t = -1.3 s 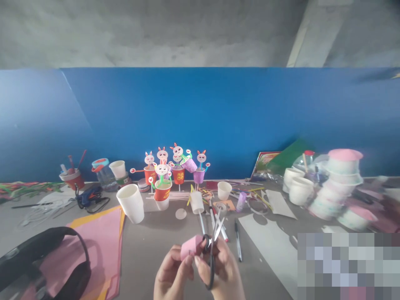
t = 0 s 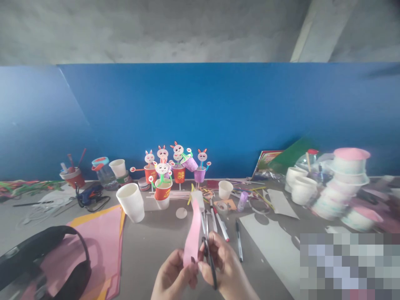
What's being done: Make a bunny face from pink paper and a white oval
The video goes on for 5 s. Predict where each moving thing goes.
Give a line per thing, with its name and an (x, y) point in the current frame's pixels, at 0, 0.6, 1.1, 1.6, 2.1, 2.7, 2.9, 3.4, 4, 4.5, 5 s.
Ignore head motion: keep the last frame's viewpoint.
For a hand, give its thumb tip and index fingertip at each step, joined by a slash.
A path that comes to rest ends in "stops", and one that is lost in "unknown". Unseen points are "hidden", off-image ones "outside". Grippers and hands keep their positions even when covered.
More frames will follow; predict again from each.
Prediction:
pink paper strip: (193, 234) (193, 247) (195, 248) (198, 231) (198, 240) (195, 262) (198, 263) (196, 267) stops
left hand: (194, 261)/(192, 274) (197, 265)/(198, 277) (189, 263)/(189, 274) (188, 254)/(189, 267) (186, 257)/(187, 269) (185, 255)/(184, 268) (187, 255)/(187, 269) (185, 250)/(188, 269) (194, 255)/(191, 272) (192, 254)/(190, 272) (190, 255)/(188, 272)
right hand: (201, 267)/(202, 256) (197, 261)/(200, 248) (200, 259)/(204, 249) unknown

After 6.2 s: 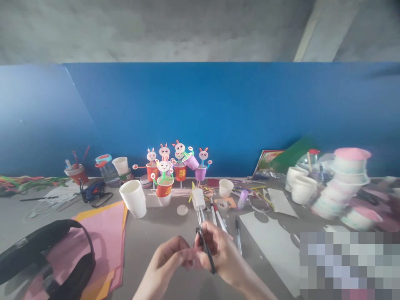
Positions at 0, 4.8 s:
pink paper strip: (196, 259) (232, 261)
left hand: (190, 247)/(186, 264) (194, 256)/(196, 263)

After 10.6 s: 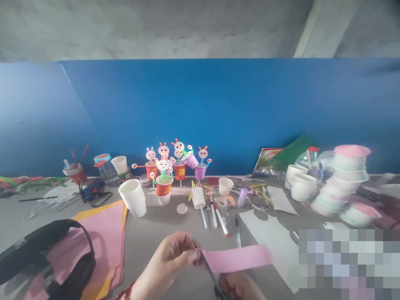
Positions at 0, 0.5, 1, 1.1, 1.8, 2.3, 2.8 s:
pink paper strip: (236, 259) (239, 256) (233, 252) (237, 250) (235, 247) (235, 246) (246, 241)
left hand: (201, 251)/(197, 258) (202, 254)/(198, 257) (199, 257)/(197, 255) (199, 256)/(196, 254) (199, 251)/(194, 249) stops

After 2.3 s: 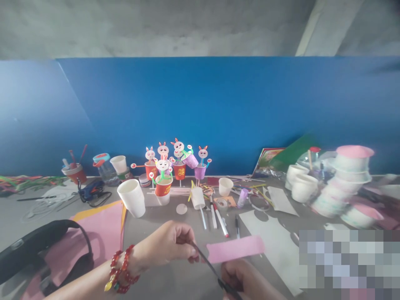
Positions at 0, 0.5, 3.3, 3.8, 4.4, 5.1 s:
black-handled scissors: (217, 277) (218, 277) (211, 258) (224, 268) (225, 260) (225, 260)
pink paper strip: (236, 249) (246, 243) hidden hidden (360, 249) (185, 227)
small pink paper cutout: hidden (193, 253) (188, 240) hidden hidden hidden
left hand: (195, 255)/(194, 252) (195, 257)/(192, 254) (189, 236)/(188, 246) (209, 288)/(224, 282) (212, 285)/(223, 291) (170, 258)/(179, 261)
right hand: outside/(234, 292) (227, 298)/(233, 288) (209, 274)/(224, 282) (231, 282)/(225, 268) (377, 263)/(368, 256) (183, 235)/(185, 239)

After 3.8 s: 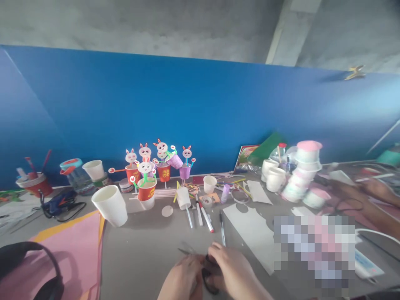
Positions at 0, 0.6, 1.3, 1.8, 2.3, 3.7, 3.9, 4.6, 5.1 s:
pink paper strip: hidden (315, 225) (170, 229) (140, 226) (137, 217) (137, 203) stops
small pink paper cutout: hidden hidden hidden hidden hidden (160, 237) (170, 240) hidden hidden
left hand: (195, 284)/(209, 275) (199, 281)/(209, 285) (155, 263)/(164, 264) (137, 255)/(146, 254) (139, 233)/(145, 225) (159, 235)/(158, 242) (170, 240)/(171, 247) (177, 195)/(174, 191) (168, 216)/(166, 209)
right hand: (216, 274)/(210, 262) (326, 234)/(321, 229) (168, 237)/(171, 240) (161, 230)/(161, 233) (145, 238)/(148, 234) (164, 240)/(163, 241) (171, 237)/(173, 244) (195, 224)/(196, 230) (194, 224)/(196, 232)

